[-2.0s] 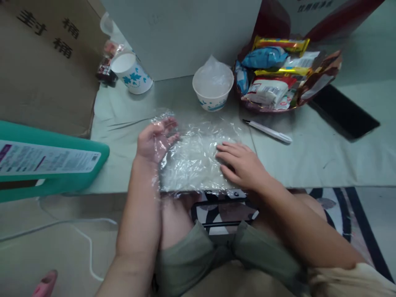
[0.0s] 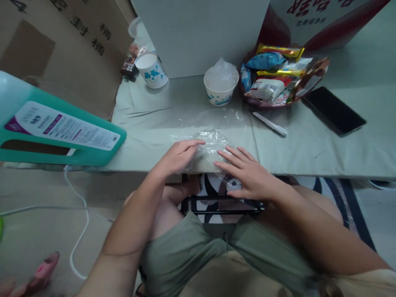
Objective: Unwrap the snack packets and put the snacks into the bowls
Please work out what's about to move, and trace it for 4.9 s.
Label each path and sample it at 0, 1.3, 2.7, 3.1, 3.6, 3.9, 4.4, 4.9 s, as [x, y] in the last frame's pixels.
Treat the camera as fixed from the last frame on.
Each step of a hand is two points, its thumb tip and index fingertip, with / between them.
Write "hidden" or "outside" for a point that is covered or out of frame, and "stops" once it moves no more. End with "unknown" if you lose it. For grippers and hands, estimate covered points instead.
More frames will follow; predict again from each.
clear plastic wrap sheet: [210, 145] [217, 137] [220, 138] [230, 136] [228, 142] [225, 141] [229, 122] [229, 131]
left hand: [196, 146]/[206, 145] [178, 132]/[176, 139] [205, 134]/[208, 124] [217, 127]/[219, 126] [212, 124]/[212, 130] [210, 132]/[205, 127] [219, 128]/[217, 125] [212, 120]/[211, 124]
right hand: [226, 187]/[215, 165] [256, 129]/[257, 126] [227, 133]/[236, 133] [240, 126]/[240, 132] [253, 131]/[244, 130] [235, 135]/[249, 112] [236, 124]/[241, 125] [249, 126]/[247, 127]

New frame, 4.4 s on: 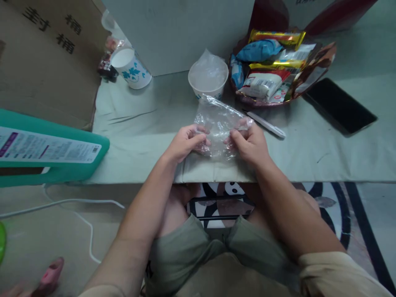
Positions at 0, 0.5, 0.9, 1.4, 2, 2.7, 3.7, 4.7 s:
clear plastic wrap sheet: [220, 128] [219, 138] [225, 122] [196, 111] hidden hidden hidden hidden
paper bowl stuffed with plastic: [208, 80] [208, 80] [208, 80] [208, 80] [207, 77] [216, 58] outside hidden
bowl of assorted snack packets: [277, 71] [277, 71] [277, 71] [277, 71] [277, 71] [290, 71] outside outside
left hand: [208, 135]/[206, 131] [199, 127]/[200, 131] [192, 123]/[189, 119] [196, 108]/[189, 104] [213, 100]/[212, 91] [220, 78]/[219, 77] [355, 40]/[367, 39] [295, 63]/[309, 62]
right hand: [226, 131]/[233, 130] [241, 131]/[239, 133] [231, 131]/[239, 121] [237, 126]/[231, 125] [276, 111]/[273, 108] [277, 108]/[289, 109] outside [369, 34]/outside

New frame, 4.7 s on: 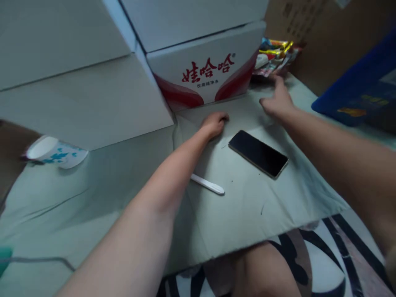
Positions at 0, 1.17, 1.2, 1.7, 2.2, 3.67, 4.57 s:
empty paper bowl with blue print: [57, 153] [57, 153] [60, 155] [67, 148] [82, 150] [189, 154] [189, 154]
blue Oreo packets: hidden hidden hidden hidden [38, 129] hidden [42, 202]
left hand: [222, 121]/[232, 118] [18, 241]/[19, 240] [21, 240]/[22, 240] [15, 230]/[21, 227] [9, 235]/[14, 233] [9, 233]/[16, 230] outside
right hand: [262, 99]/[266, 81] [51, 182]/[32, 181] [47, 180]/[29, 180] [22, 146]/[20, 150] [62, 162]/[70, 153] [12, 128]/[24, 126] [44, 203]/[33, 202]

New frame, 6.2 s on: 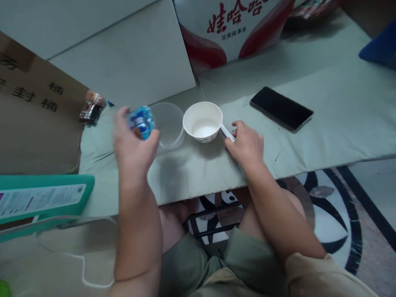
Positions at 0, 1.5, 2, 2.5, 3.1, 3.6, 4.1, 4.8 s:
blue Oreo packets: [142, 122] [180, 160] [183, 158] [188, 157] [184, 155] [187, 155] [193, 155] [188, 157]
clear plastic wrap sheet: [142, 122] [178, 161] [179, 160] [184, 158] [180, 156] [186, 154] [183, 157] [188, 155]
white utility knife: [228, 134] hidden [189, 145] [190, 153] [231, 137] [214, 145] stops
left hand: [158, 133]/[134, 108] [174, 165]/[166, 146] [174, 162]/[172, 148] [182, 171]/[178, 149] [181, 167]/[172, 147] [181, 165]/[183, 156] [153, 157]/[148, 155] [165, 162]/[166, 170]

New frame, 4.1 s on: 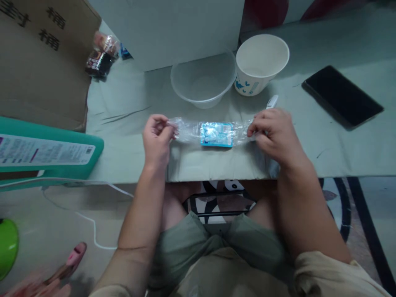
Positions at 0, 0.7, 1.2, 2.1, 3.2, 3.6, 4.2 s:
blue Oreo packets: [217, 134] [211, 136] [204, 138] [216, 148] [203, 87] stops
clear plastic wrap sheet: [210, 133] [218, 132] [203, 134] [201, 159] [208, 165] [207, 166] [216, 135]
left hand: [175, 127]/[170, 123] [191, 135]/[190, 144] [186, 129]/[181, 131] [188, 118]/[187, 133] [180, 132]/[183, 139] [178, 134]/[180, 138] [162, 110]/[160, 115]
right hand: [256, 136]/[246, 139] [250, 126]/[242, 125] [218, 147]/[200, 134] [219, 150]/[210, 134] [212, 87]/[216, 69] [232, 132]/[233, 128] unknown

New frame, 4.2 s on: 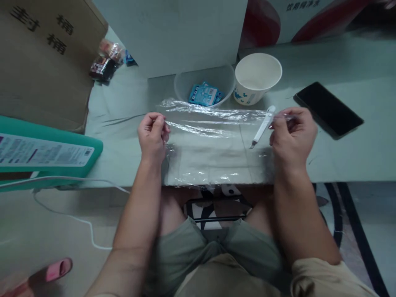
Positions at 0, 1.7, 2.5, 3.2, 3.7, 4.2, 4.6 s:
clear plastic wrap sheet: [217, 140] [214, 147] [206, 177] [224, 148] [230, 154] [229, 145] [226, 144]
left hand: [166, 116]/[164, 121] [130, 148]/[133, 151] [205, 147]/[195, 144] [215, 144]/[214, 137] [212, 124]/[209, 138] [214, 140]/[198, 122] [217, 142]/[215, 135]

